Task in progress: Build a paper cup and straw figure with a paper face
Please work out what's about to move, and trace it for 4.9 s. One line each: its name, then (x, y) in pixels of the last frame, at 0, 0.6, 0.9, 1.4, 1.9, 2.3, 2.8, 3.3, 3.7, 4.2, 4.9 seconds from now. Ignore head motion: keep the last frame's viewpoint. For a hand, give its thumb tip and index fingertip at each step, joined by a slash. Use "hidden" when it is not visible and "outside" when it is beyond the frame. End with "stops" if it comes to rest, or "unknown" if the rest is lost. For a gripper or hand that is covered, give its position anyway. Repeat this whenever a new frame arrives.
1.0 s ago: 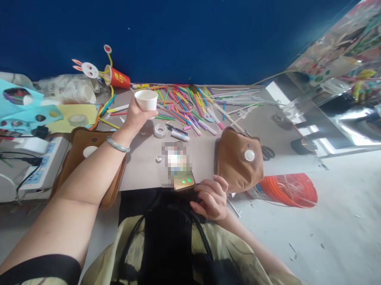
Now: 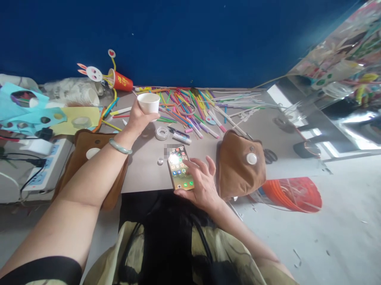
right hand: (172, 192)/(181, 170) (182, 196)/(189, 191) (173, 202)/(182, 190) (178, 205)/(185, 192) (182, 195)/(189, 188) (180, 223)/(183, 207) (181, 195)/(186, 188) (175, 210)/(180, 193) (179, 204)/(184, 190) (189, 195)/(191, 186) (183, 196)/(188, 189)

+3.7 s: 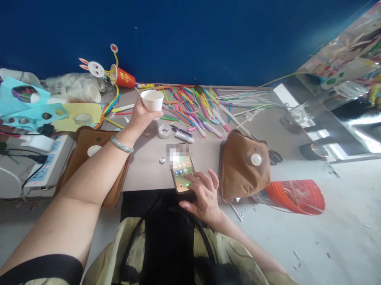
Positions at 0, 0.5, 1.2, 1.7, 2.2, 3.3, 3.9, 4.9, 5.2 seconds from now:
white paper cup: (152, 101) (153, 101) (153, 101) (152, 100) (153, 100) (162, 107) (161, 105) (166, 112) (167, 113)
small black thread snips: (180, 130) (180, 130) (180, 130) (180, 130) (180, 130) (180, 130) (180, 130) (184, 106) (185, 99)
left hand: (163, 114)/(152, 95) (163, 114)/(152, 95) (162, 114)/(153, 95) (162, 114)/(152, 95) (162, 114)/(152, 95) (169, 122)/(162, 98) (167, 119)/(158, 96) (171, 121)/(168, 102) (172, 121)/(169, 102)
right hand: (181, 205)/(186, 191) (191, 196)/(194, 186) (186, 197)/(190, 189) (190, 208)/(191, 197) (188, 205)/(191, 188) (198, 158)/(202, 154) (189, 116)/(187, 115) unknown

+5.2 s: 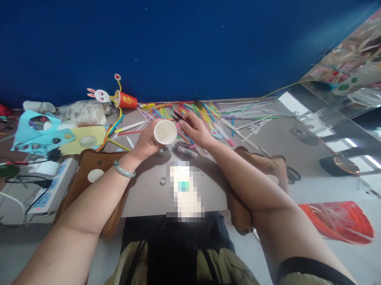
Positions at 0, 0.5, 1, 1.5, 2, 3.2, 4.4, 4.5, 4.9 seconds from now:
white paper cup: (165, 133) (152, 125) (154, 127) (155, 128) (150, 121) stops
small black thread snips: (180, 120) (181, 121) (177, 125) (177, 125) hidden (184, 131) (182, 155) (182, 155) (182, 144)
left hand: (170, 141)/(166, 122) (160, 133)/(162, 121) (156, 136)/(164, 122) (157, 135)/(164, 122) (154, 127)/(157, 118) (159, 131)/(159, 121) (155, 128)/(155, 117) (156, 128)/(155, 117) (157, 131)/(157, 119)
right hand: (175, 121)/(185, 124) (178, 121)/(185, 128) (178, 125)/(175, 129) (176, 124)/(174, 131) unknown

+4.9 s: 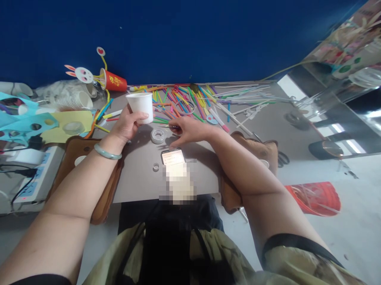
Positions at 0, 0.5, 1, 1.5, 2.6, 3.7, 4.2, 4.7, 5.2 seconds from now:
small black thread snips: (175, 128) (175, 138) (174, 140) (174, 140) (173, 136) (171, 139) (172, 138) (168, 148) (168, 148)
right hand: (170, 148)/(179, 132) (176, 156)/(179, 139) (177, 160)/(178, 143) (174, 161)/(177, 143) (175, 156)/(176, 140) (173, 160)/(174, 142) (173, 159)/(174, 141) (182, 172)/(172, 149) (185, 171)/(173, 150)

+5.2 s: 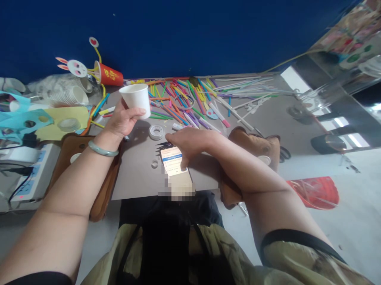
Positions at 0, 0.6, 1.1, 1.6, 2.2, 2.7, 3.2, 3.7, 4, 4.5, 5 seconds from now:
white paper cup: (136, 101) (136, 101) (145, 105) (148, 107) (142, 105) (142, 108) (142, 110) (142, 111) stops
small black thread snips: (167, 144) (172, 123) (179, 99) (175, 101) (170, 103) (166, 105) stops
left hand: (147, 111)/(144, 94) (147, 111)/(144, 95) (157, 121)/(148, 97) (157, 121)/(147, 95) (155, 118)/(146, 92) (152, 115)/(152, 102) (146, 107)/(151, 105) (148, 109)/(153, 105) (148, 107)/(154, 107) (144, 99)/(154, 106) (143, 99)/(155, 106)
right hand: (184, 168)/(172, 146) (164, 145)/(169, 128) (163, 98)/(172, 109) unknown

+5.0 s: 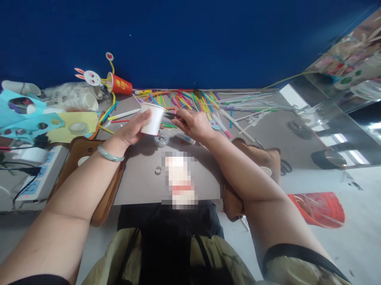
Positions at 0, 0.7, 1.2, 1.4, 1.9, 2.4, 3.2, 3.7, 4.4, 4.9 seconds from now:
left hand: (153, 109)/(161, 115) (159, 123)/(156, 108) (159, 127)/(158, 110) (159, 127)/(158, 110) (161, 130)/(159, 112) (152, 123)/(158, 105) (157, 129)/(162, 113) (160, 130)/(162, 106) (157, 131)/(160, 114) (155, 135)/(160, 118)

